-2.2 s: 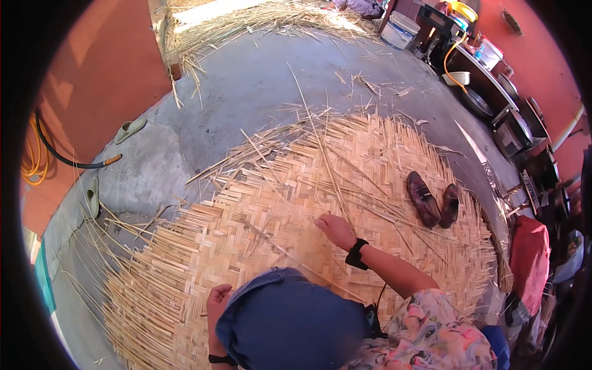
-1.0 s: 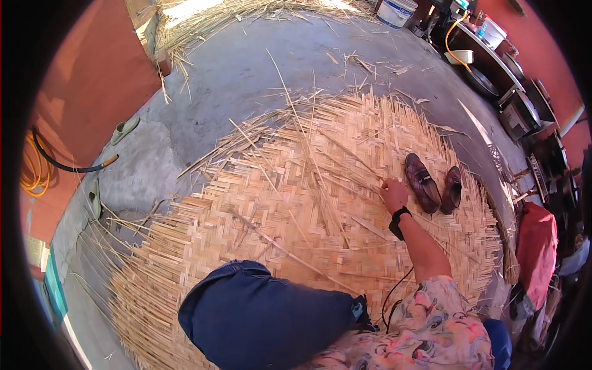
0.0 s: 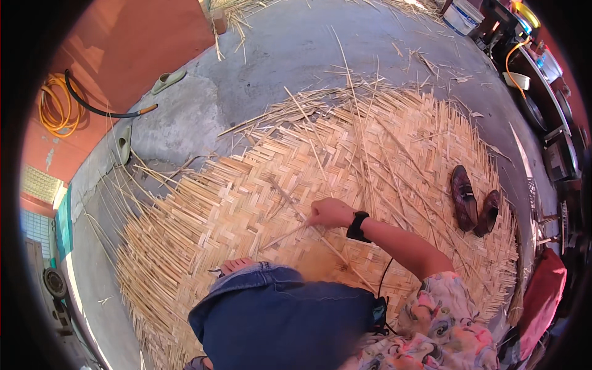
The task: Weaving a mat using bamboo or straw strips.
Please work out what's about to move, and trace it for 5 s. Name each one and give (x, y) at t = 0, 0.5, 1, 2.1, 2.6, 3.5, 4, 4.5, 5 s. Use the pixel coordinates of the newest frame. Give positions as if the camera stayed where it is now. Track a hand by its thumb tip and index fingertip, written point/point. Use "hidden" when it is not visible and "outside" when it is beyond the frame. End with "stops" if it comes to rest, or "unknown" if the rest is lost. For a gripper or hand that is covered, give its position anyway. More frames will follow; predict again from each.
flat bamboo strip: (307, 225) (219, 249) (179, 225) (184, 251) (193, 252) (193, 258) (196, 262) (211, 242) (200, 249)
left hand: (257, 261)/(256, 255) (191, 254)/(196, 245) (168, 261)/(167, 258) (178, 256)/(173, 251) (195, 246)/(195, 243) (180, 271)/(184, 269) (161, 287)/(158, 287) (183, 266)/(181, 267) (177, 282)/(174, 276)
right hand: (309, 217)/(318, 216) (246, 251)/(246, 247) (170, 240)/(171, 232) (193, 245)/(203, 241) (202, 246)/(208, 240) (212, 234)/(225, 235) (220, 247)/(230, 245) (207, 241)/(207, 233) (189, 259)/(191, 258)

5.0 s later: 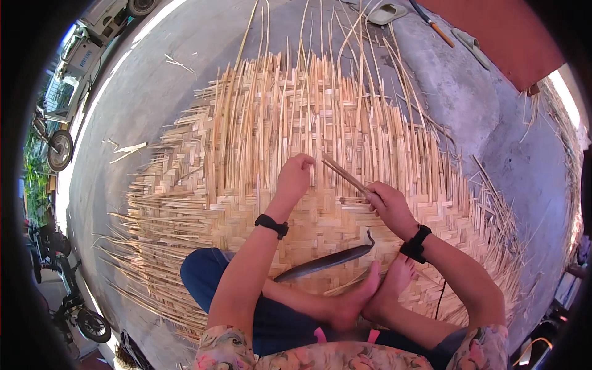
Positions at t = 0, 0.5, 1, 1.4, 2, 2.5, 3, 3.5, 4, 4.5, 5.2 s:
flat bamboo strip: (379, 200) (354, 182) (344, 180) (398, 191) (405, 196) (405, 196) (402, 196) (399, 196) (410, 195) (423, 195) (423, 195)
left hand: (301, 169)/(304, 160) (314, 176)/(310, 168) (294, 172)/(290, 165) (310, 188)/(312, 179) (342, 177)/(351, 180) (341, 173)/(346, 175) (362, 185)/(367, 176) (312, 198)/(316, 170) (376, 205)/(373, 187) (367, 169)/(374, 183) (384, 172)/(383, 175)
right hand: (366, 195)/(368, 197) (348, 178)/(347, 181) (337, 179)/(340, 184) (380, 194)/(380, 183) (365, 156)/(372, 150) (358, 172)/(361, 156) (368, 178)/(367, 153) (392, 190)/(395, 186) (409, 185)/(409, 194) (396, 168)/(394, 169) (395, 192)/(393, 183)

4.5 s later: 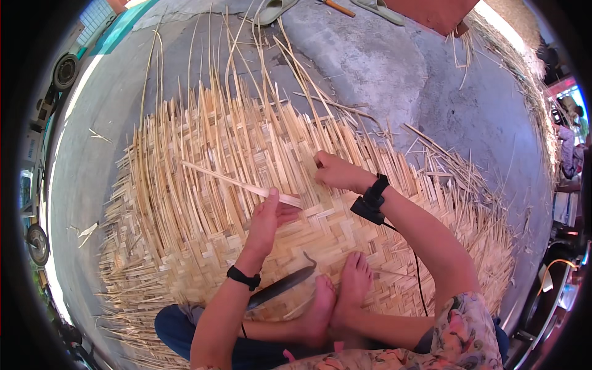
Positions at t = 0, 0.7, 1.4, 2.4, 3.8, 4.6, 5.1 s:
left hand: (278, 189)/(296, 198) (304, 182)/(307, 185) (295, 225)/(301, 205) (340, 174)/(343, 180) (375, 179)/(371, 181) (383, 228)/(376, 191) (355, 229)/(360, 196)
right hand: (318, 172)/(319, 172) (318, 202)/(314, 192) (350, 185)/(352, 183) (356, 175)/(361, 169) (387, 155)/(387, 149) (365, 157)/(378, 147) (501, 239)/(504, 230)

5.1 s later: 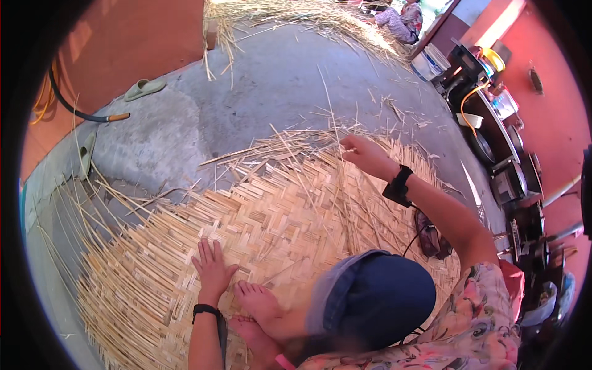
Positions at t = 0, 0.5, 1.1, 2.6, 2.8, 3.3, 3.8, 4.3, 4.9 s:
long tapered bamboo strip: hidden (360, 210) (222, 271) (423, 218) (399, 200) (354, 183) (393, 167) (466, 252) (162, 331)
long thin bamboo strip: hidden hidden hidden hidden hidden (269, 289) hidden outside outside
left hand: (234, 267)/(214, 244) (220, 286)/(217, 272) (244, 266)/(239, 260) (285, 215)/(280, 207) (314, 257)/(307, 253) (228, 306)/(230, 304) outside/(98, 366) (161, 305)/(160, 298) (202, 293)/(201, 284)
right hand: (342, 162)/(341, 152) (354, 217)/(356, 216) (280, 266)/(280, 261) (403, 241)/(399, 240) (389, 243)/(384, 242) (339, 231)/(335, 227) (400, 174)/(387, 163) (235, 300)/(229, 291) (219, 293)/(217, 284)

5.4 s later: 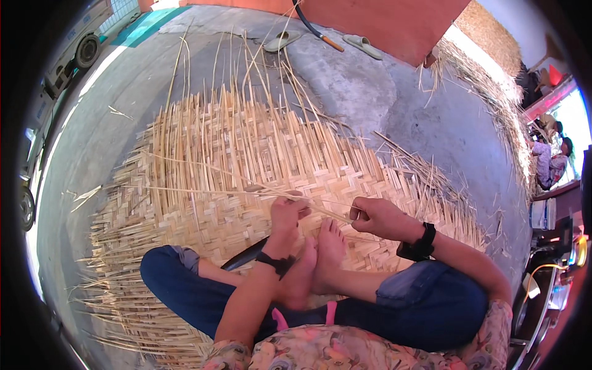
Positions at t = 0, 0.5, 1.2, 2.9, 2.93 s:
long tapered bamboo strip: (264, 192) (281, 185) (309, 173) (438, 180) (436, 180)
left hand: (310, 199)/(307, 195) (321, 193)/(319, 188) (326, 192)/(331, 188) (272, 164)/(265, 166) (273, 163)/(265, 165)
right hand: (357, 222)/(360, 217) (363, 189)/(363, 182) (345, 202)/(344, 216) (424, 198)/(414, 201) (426, 196)/(416, 199)

